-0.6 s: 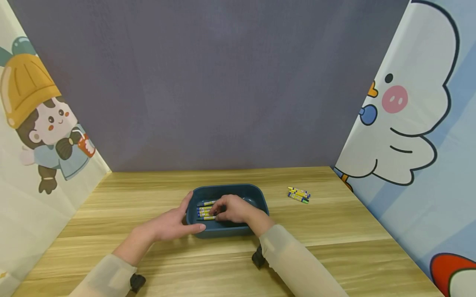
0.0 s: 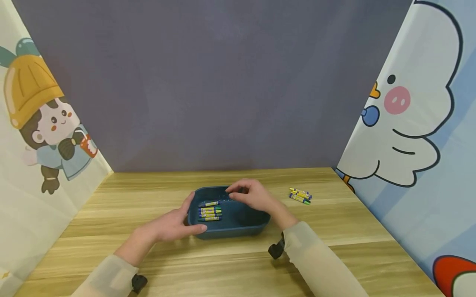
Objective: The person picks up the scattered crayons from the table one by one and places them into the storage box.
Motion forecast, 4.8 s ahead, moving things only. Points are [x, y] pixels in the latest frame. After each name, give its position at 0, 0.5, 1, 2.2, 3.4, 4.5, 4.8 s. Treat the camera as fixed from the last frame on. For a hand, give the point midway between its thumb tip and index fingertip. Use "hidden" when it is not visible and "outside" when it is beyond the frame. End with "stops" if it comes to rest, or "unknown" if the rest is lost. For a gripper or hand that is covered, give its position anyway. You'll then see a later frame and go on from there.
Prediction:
green crayon with yellow wrapper: [300, 199] [299, 199] [298, 199] [295, 206] [253, 196] [211, 218] [211, 222]
right hand: [230, 195] [289, 193] [305, 202] [300, 209] [258, 198] [214, 219] [214, 225]

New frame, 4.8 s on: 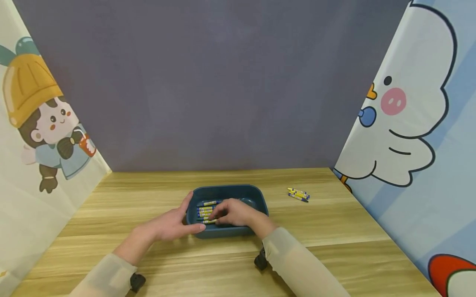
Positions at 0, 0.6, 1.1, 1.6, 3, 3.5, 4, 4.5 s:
right hand: [213, 224] [214, 224] [214, 214] [241, 196] [307, 201] [308, 202] [304, 205] [297, 202]

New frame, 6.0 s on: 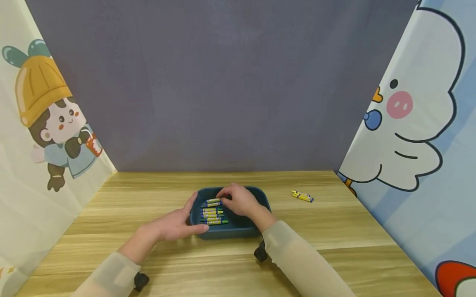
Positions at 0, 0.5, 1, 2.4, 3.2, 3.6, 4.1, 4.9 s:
yellow crayon: [301, 196] [301, 196] [301, 196] hidden [302, 197] [302, 200] [301, 200] [279, 188]
right hand: [220, 201] [219, 206] [218, 207] [282, 188] [311, 202] [309, 204] [309, 205] [286, 191]

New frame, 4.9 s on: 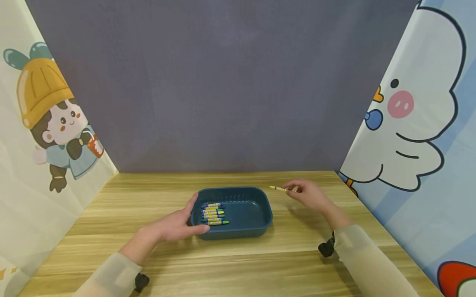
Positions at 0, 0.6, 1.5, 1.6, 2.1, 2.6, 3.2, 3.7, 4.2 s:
yellow crayon: [280, 189] [246, 191] [211, 207] [212, 209] [214, 212] [212, 214] stops
right hand: [287, 192] [253, 193] [217, 208] [217, 210] [219, 214] [219, 215] [218, 216] [218, 210] [246, 187]

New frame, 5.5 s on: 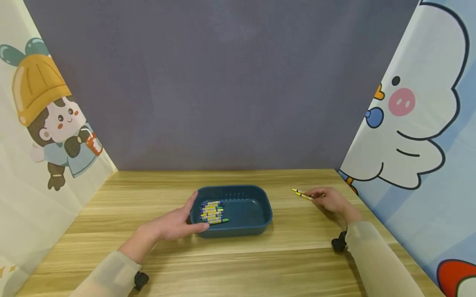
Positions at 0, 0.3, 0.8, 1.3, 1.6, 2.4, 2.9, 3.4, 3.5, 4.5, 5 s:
yellow crayon: [304, 196] [305, 197] [296, 193] [267, 188] [250, 189] [210, 197] [210, 207] stops
right hand: [312, 199] [311, 201] [302, 195] [275, 190] [257, 190] [217, 199] [215, 207] [216, 209] [216, 210] [217, 210] [225, 192]

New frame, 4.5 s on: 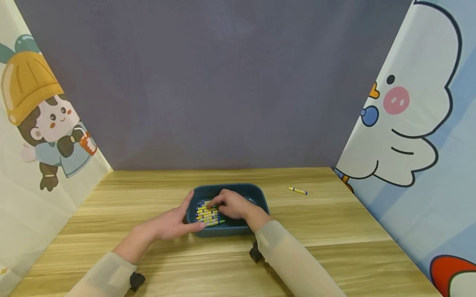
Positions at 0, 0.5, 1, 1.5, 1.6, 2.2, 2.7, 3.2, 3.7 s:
pale yellow crayon: [297, 191] [297, 191] [297, 191] [297, 191] [297, 191] [296, 190] [293, 186] [274, 181] [245, 188]
right hand: [213, 209] [222, 192] [269, 181] [299, 187] [301, 188] [304, 193] [299, 188] [281, 184] [251, 189]

